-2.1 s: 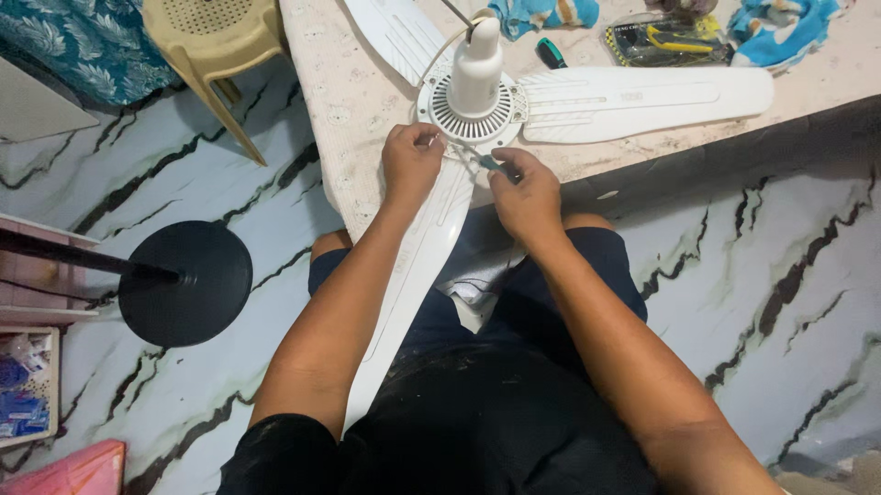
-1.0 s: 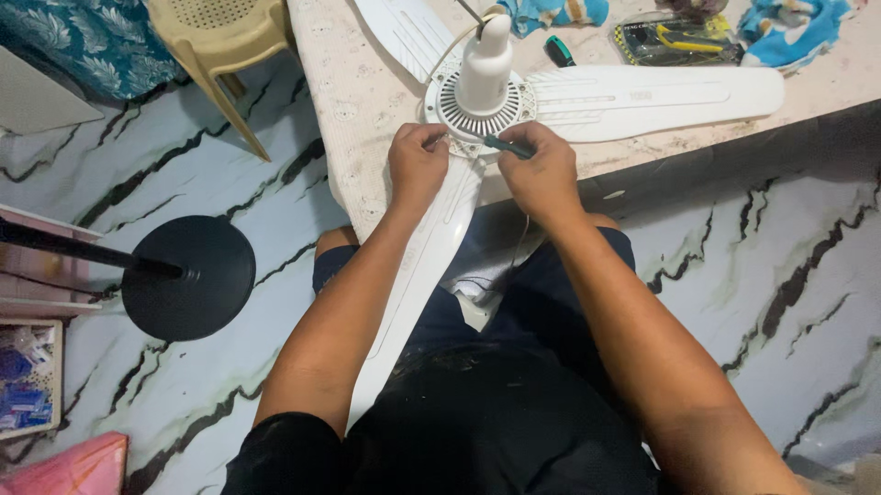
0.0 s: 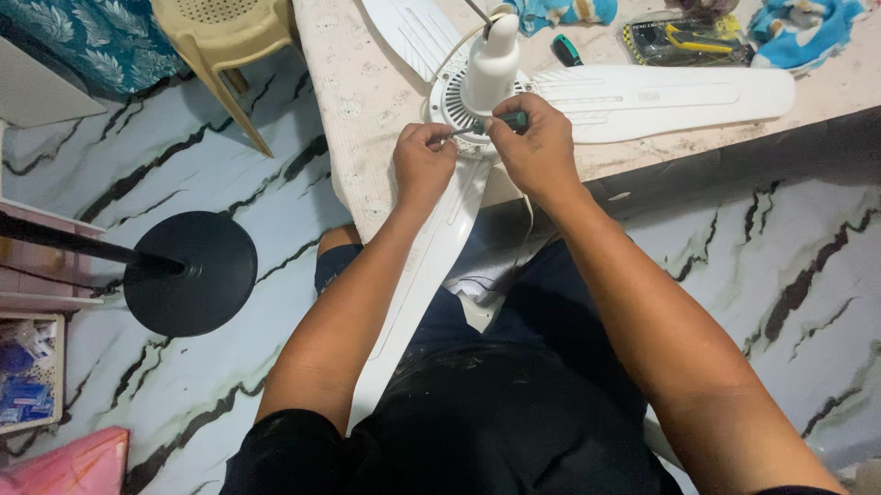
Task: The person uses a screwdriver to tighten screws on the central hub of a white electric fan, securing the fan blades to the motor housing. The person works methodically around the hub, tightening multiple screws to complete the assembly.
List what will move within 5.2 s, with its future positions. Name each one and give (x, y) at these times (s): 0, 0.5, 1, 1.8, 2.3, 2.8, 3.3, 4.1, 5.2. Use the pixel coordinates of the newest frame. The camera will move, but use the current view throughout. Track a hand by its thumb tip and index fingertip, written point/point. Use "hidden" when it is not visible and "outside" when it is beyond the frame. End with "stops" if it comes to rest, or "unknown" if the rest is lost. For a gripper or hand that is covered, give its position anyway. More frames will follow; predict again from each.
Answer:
green-handled screwdriver: (489, 125) (483, 120) (477, 117) (477, 116) (477, 115) (473, 107) (465, 97) (464, 101) (473, 99)
left hand: (450, 142)/(449, 131) (450, 142)/(450, 131) (452, 143)/(451, 131) (451, 142)/(450, 131) (452, 141)/(451, 131) (449, 142)/(449, 130) (445, 141)/(452, 131) (442, 152)/(442, 110) (442, 148)/(452, 129)
right hand: (490, 121)/(496, 117) (484, 119)/(491, 110) (482, 108)/(484, 103) (483, 110)/(484, 104) (483, 110)/(484, 104) (468, 100)/(482, 87) (459, 90)/(476, 83) (463, 89)/(473, 81) (473, 94)/(484, 81)

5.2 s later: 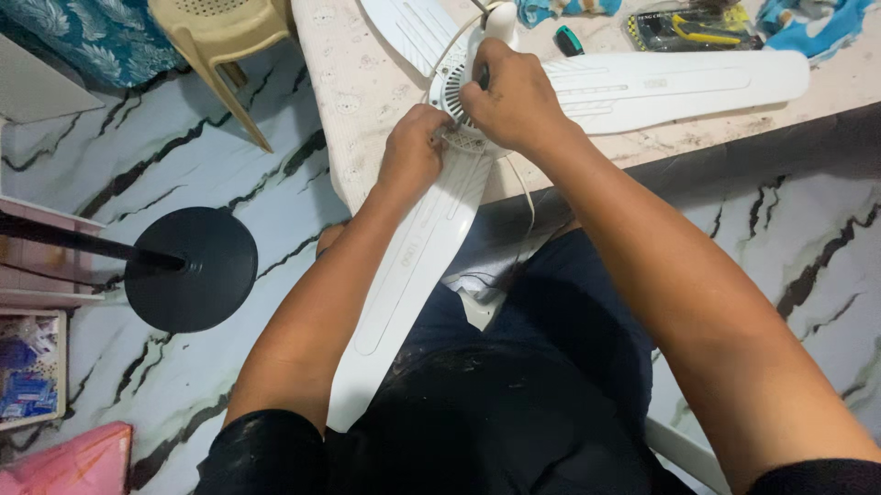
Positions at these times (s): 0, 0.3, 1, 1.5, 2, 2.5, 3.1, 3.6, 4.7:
green-handled screwdriver: (474, 94) (479, 97) (472, 100) (467, 98) (462, 94) (460, 96) (501, 117) (498, 119) (457, 95)
right hand: (474, 88)/(485, 75) (479, 90)/(490, 77) (473, 94)/(481, 81) (466, 86)/(478, 74) (459, 80)/(469, 72) (454, 86)/(467, 70) (513, 105)/(523, 101) (508, 110)/(518, 106) (453, 78)/(457, 63)

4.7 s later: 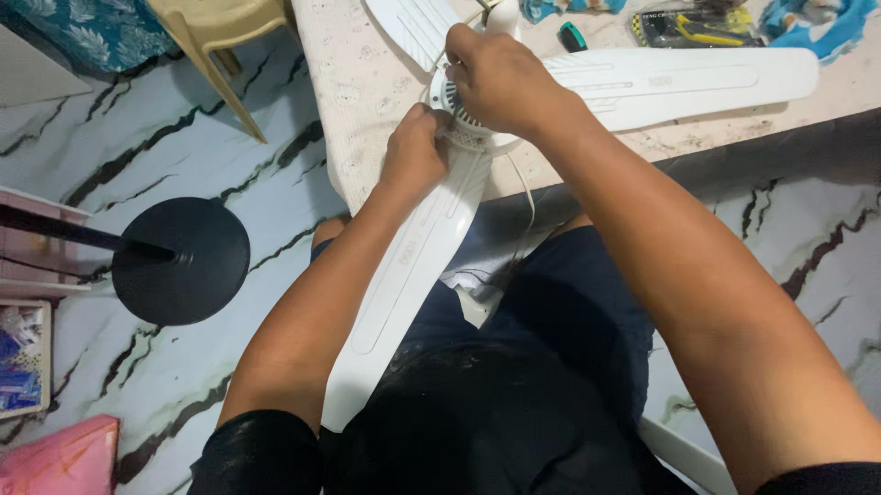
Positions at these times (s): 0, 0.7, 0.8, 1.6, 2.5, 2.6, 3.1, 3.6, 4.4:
left hand: (439, 143)/(451, 122) (433, 126)/(449, 109) (438, 122)/(450, 108) (455, 109)/(453, 97) (440, 134)/(437, 119) (441, 132)/(431, 115) (449, 128)/(450, 117) stops
right hand: (455, 72)/(459, 56) (449, 82)/(453, 67) (442, 77)/(454, 64) (441, 85)/(459, 77) (432, 76)/(447, 68) (444, 85)/(447, 65) (470, 71)/(472, 59) (452, 78)/(459, 59) (448, 73)/(462, 58)

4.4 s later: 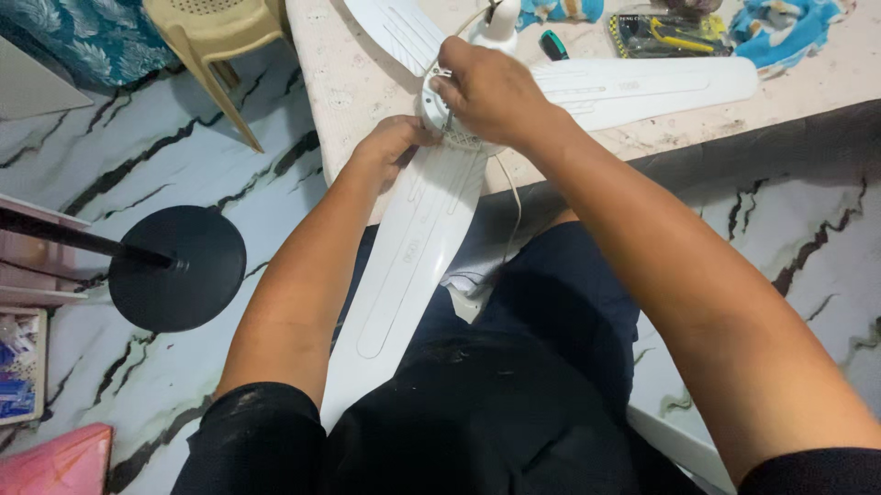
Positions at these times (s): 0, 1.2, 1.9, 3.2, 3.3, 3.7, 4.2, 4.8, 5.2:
left hand: (439, 139)/(444, 131) (438, 137)/(441, 125) (437, 139)/(447, 126) (440, 137)/(446, 128) (441, 136)/(444, 127) (439, 135)/(441, 123) (437, 137)/(443, 127) (432, 122)/(432, 95) (448, 112)/(451, 107)

